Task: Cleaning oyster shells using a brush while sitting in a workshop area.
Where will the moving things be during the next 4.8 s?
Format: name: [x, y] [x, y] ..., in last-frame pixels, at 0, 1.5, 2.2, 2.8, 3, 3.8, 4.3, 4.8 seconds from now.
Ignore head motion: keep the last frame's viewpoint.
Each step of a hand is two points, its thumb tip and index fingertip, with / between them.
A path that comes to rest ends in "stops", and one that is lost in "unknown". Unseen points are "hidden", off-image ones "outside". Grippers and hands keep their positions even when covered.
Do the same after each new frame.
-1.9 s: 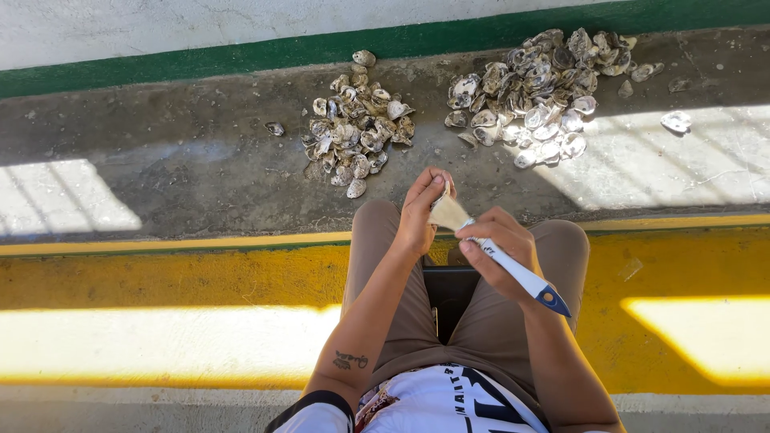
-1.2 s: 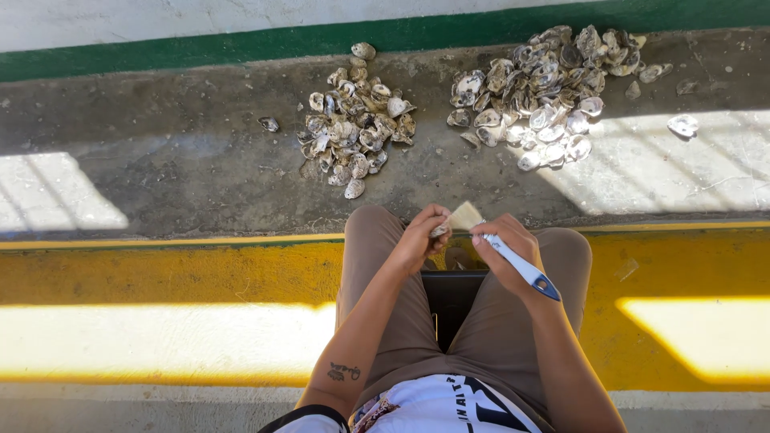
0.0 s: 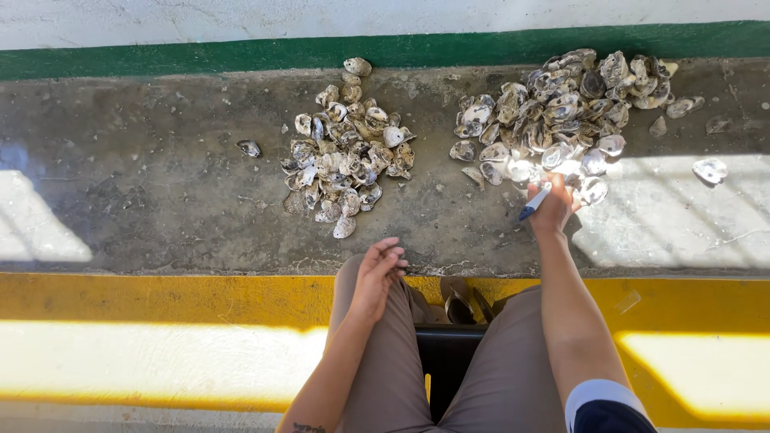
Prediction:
white and blue paintbrush: [538, 198] [543, 344] [545, 355] [520, 351] [526, 352] [524, 353] [532, 354] [530, 358]
left hand: [389, 255]/[391, 240] [473, 263]/[477, 255] [471, 263]/[472, 256] [469, 264]/[469, 254] [466, 262]/[466, 253] [473, 272]/[479, 266] [470, 266]/[475, 260] [460, 267]/[463, 260]
right hand: [530, 187]/[546, 179] [517, 320]/[498, 310] [521, 330]/[511, 316] [485, 327]/[482, 316] [494, 326]/[501, 310] [489, 333]/[487, 316] [499, 331]/[498, 311] [497, 332]/[495, 312]

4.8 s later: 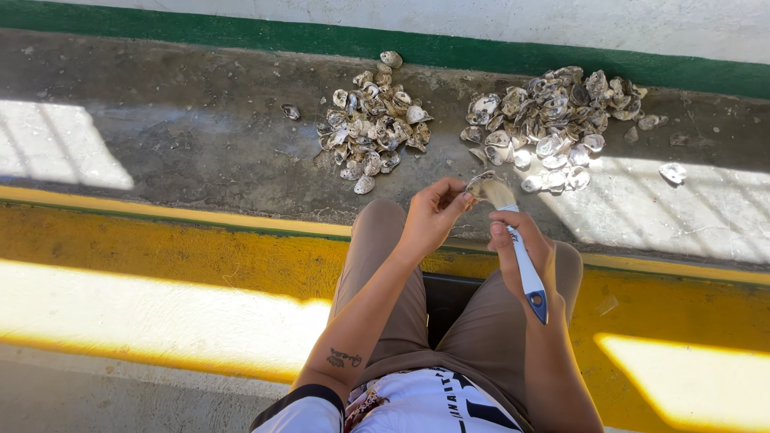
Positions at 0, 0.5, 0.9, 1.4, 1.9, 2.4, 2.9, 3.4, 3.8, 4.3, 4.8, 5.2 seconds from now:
white and blue paintbrush: [519, 247] [527, 251] [566, 240] [554, 240] [534, 246] [537, 252] [527, 257] [516, 255] [525, 249] [523, 256] stops
rough grey oyster shell: [481, 184] [488, 184] [512, 203] [501, 193] [486, 188] [478, 184] [474, 181] [470, 189] [465, 186] [467, 191] [465, 191] [465, 182]
left hand: [467, 195]/[469, 193] [471, 196]/[474, 192] [487, 209]/[498, 199] [488, 211]/[492, 192] [474, 204]/[471, 185] [465, 197]/[466, 181] [459, 193]/[462, 181] [461, 197]/[466, 182] [452, 192]/[455, 180] [453, 194]/[462, 182] [452, 199]/[464, 183] [455, 193]/[454, 181]
right hand: [495, 224]/[493, 216] [502, 225]/[501, 219] [530, 215]/[554, 204] [524, 217]/[546, 207] [513, 218]/[514, 216] [522, 226]/[512, 224] [504, 234]/[498, 235] [490, 240]/[486, 239] [502, 228]/[498, 225] [499, 230]/[494, 232] [493, 241]/[485, 240] [508, 233]/[492, 217]

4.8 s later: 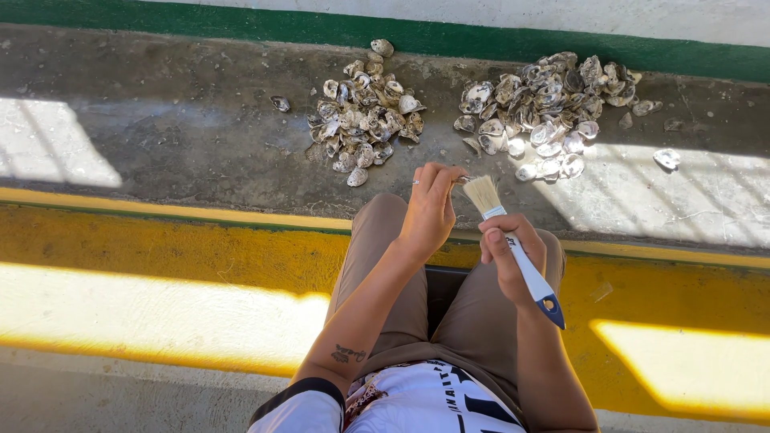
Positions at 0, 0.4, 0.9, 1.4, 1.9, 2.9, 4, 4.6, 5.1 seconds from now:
white and blue paintbrush: [515, 249] [518, 246] [512, 228] [526, 227] [524, 229] [535, 230] [533, 233] [537, 238] [521, 203]
rough grey oyster shell: [463, 179] [463, 169] [475, 172] [470, 180] [468, 178] [462, 182] [469, 200] [413, 211] hidden
left hand: [450, 187]/[463, 171] [453, 181]/[452, 168] [464, 196]/[464, 177] [468, 197]/[465, 181] [460, 195]/[457, 180] [449, 192]/[451, 172] [457, 203]/[465, 185] [402, 212]/[407, 200] [411, 211]/[411, 199]
right hand: [492, 232]/[485, 229] [508, 223]/[491, 206] [487, 213]/[495, 198] [500, 206]/[515, 191] [500, 213]/[511, 197] [508, 208]/[520, 193] [513, 214]/[512, 201] [521, 222]/[518, 217] [510, 199]/[524, 188]

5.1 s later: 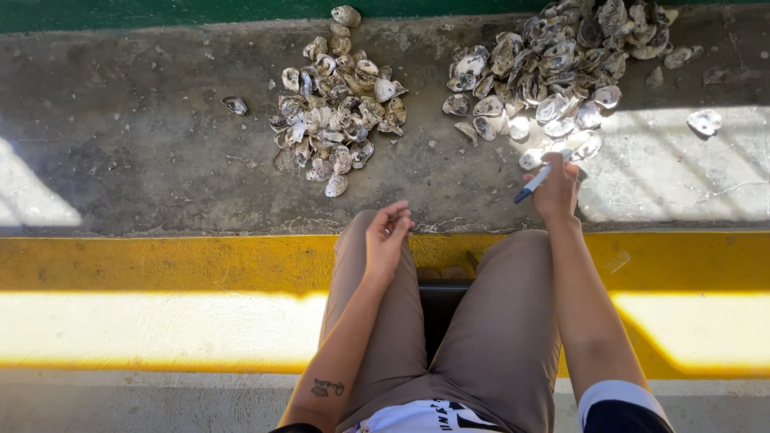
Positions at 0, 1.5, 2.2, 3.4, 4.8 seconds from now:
white and blue paintbrush: [539, 178] [531, 293] [539, 286] [567, 326] [537, 274]
oval white and grey oyster shell: [532, 159] [473, 178] [477, 190] [470, 193] [484, 226]
left hand: [404, 217]/[402, 201] [463, 204]/[467, 200] [466, 225]/[469, 219] [460, 229]/[458, 220] [485, 266]/[489, 236]
right hand: [526, 174]/[544, 159] [514, 293]/[505, 257] [526, 282]/[513, 258] [563, 330]/[537, 292] [497, 265]/[520, 250]

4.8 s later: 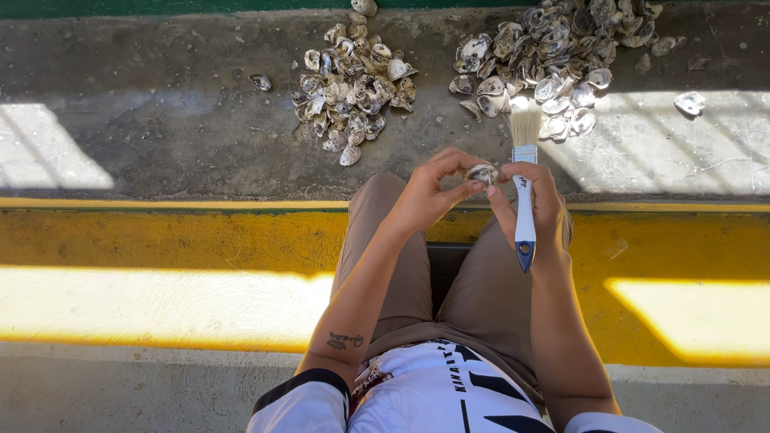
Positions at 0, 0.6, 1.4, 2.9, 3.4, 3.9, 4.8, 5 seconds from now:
white and blue paintbrush: [525, 190] [526, 215] [513, 226] [516, 224] [496, 230] [514, 215] [521, 203] [526, 206]
oval white and grey oyster shell: [481, 176] [459, 156] [461, 153] [454, 161] [452, 150] [453, 152] [458, 157] [454, 152]
left hand: [481, 186]/[485, 160] [460, 166]/[459, 155] [452, 164]/[452, 158] [450, 168]/[446, 161] [452, 168]/[445, 140] [452, 169]/[441, 145] [464, 178]/[451, 147] [453, 170]/[440, 139]
right hand: [492, 187]/[510, 169] [513, 199]/[497, 195] [501, 216]/[484, 213] [509, 216]/[490, 213] [485, 230]/[470, 214] [496, 198]/[487, 191] [501, 187]/[492, 184] [509, 191]/[502, 186]

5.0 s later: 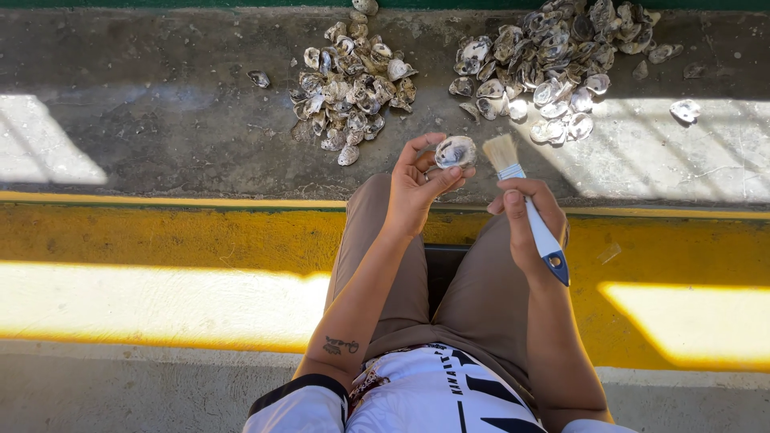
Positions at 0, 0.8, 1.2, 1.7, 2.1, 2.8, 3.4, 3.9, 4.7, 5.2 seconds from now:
white and blue paintbrush: [527, 207] [492, 220] [495, 219] [529, 209] [546, 143] [530, 121] [540, 179] [558, 208] [551, 220] [559, 215]
oval white and grey oyster shell: [455, 152] [457, 154] [462, 157] [394, 153] [360, 113] stops
ridged white and tan oyster shell: hidden hidden hidden hidden hidden hidden [488, 144] [492, 157] [491, 159] [485, 163]
left hand: [454, 169]/[442, 138] [435, 156]/[452, 169] [441, 159]/[457, 172] [386, 160]/[393, 158] [425, 181]/[424, 170] [429, 186]/[430, 178] [480, 164]/[480, 137] [481, 176]/[481, 148] [475, 179]/[477, 151] [468, 178]/[475, 153]
right hand: [511, 192]/[503, 187] [471, 208]/[466, 205] [473, 208]/[469, 206] [506, 206]/[502, 206] [529, 145]/[539, 136] [507, 116]/[519, 112] [507, 167]/[525, 158] [542, 195]/[532, 192] [534, 207]/[518, 207] [541, 196]/[531, 194]

